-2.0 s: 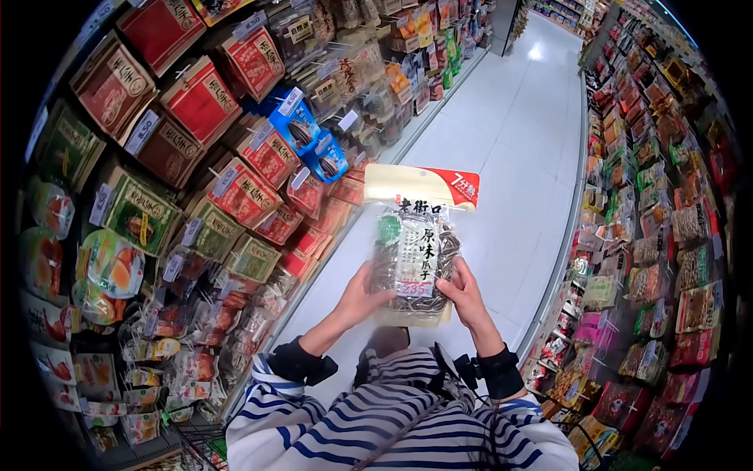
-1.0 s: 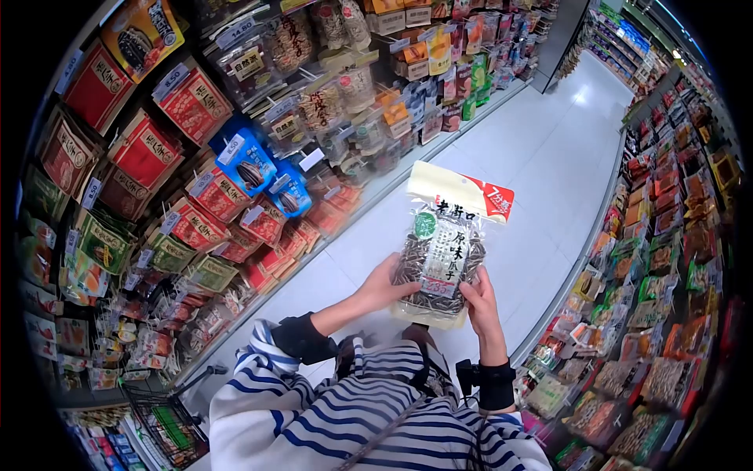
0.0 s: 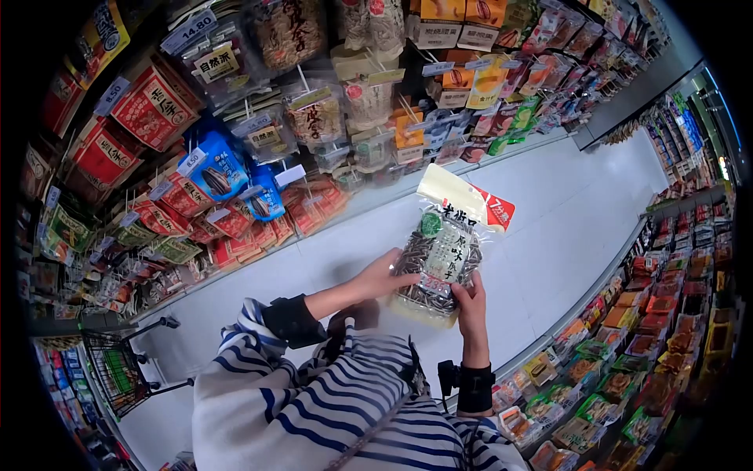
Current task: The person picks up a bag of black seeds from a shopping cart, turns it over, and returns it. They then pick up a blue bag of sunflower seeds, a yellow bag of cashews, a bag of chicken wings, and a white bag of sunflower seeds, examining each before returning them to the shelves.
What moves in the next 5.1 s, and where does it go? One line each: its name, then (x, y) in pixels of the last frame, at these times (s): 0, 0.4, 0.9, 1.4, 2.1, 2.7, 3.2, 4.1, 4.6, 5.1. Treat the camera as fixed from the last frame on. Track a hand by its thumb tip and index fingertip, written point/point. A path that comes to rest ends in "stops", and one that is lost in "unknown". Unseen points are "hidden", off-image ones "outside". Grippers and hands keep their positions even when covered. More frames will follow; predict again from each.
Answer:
cream and clear bag of black sunflower seeds: (448, 245) (439, 201) (452, 170) (475, 166) (393, 217) (339, 234) (355, 222) (367, 221) (373, 216) (375, 215)
left hand: (418, 280)/(412, 257) (423, 219)/(420, 205) (445, 190)/(434, 172) (482, 185)/(468, 178) (408, 236)/(395, 234) (356, 250)/(347, 248) (369, 233)/(361, 233) (382, 231)/(374, 231) (386, 227)/(379, 226) (387, 226)/(380, 224)
right hand: (452, 286)/(460, 268) (449, 239)/(453, 221) (473, 202)/(471, 180) (500, 185)/(490, 168) (427, 213)/(413, 209) (405, 183)/(402, 186) (389, 153)/(392, 149) (377, 148)/(377, 144) (380, 143)/(378, 141) (377, 139)/(376, 138)

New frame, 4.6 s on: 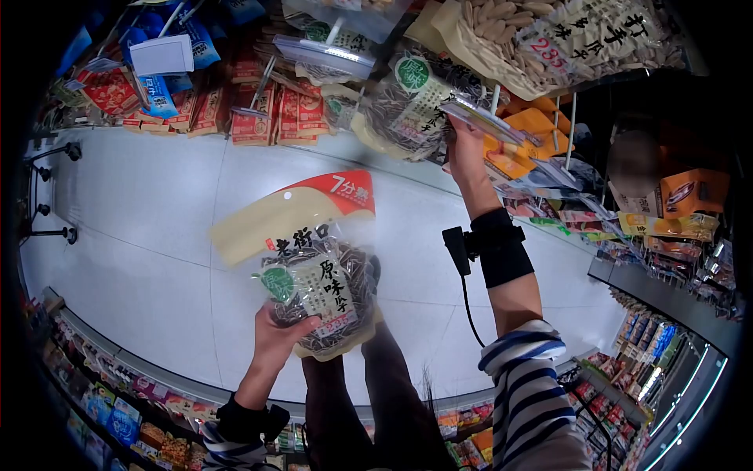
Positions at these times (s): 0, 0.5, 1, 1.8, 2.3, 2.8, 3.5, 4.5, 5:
cream and clear bag of black sunflower seeds: (309, 265) (316, 265) (323, 269) (378, 237) (429, 163) (436, 143) (435, 132) (434, 116) (432, 115)
cream and clear bag of black sunflower seeds: (421, 97) (421, 92) (424, 96) (447, 76) (447, 76) (447, 76) (447, 76) hidden hidden
left hand: (317, 320)/(307, 296) (321, 318)/(312, 293) (327, 320)/(314, 293) (371, 284)/(358, 252) (397, 198)/(384, 169) (404, 178)/(387, 148) (402, 165)/(382, 136) (404, 145)/(383, 116) (396, 149)/(377, 120)
right hand: (452, 113)/(453, 106) (455, 101)/(453, 98) (452, 111)/(449, 112) (418, 181)/(411, 174) (483, 134)/(480, 125) (501, 127)/(496, 119) (500, 117)/(494, 110) (486, 121)/(485, 115) (453, 148)/(466, 136)

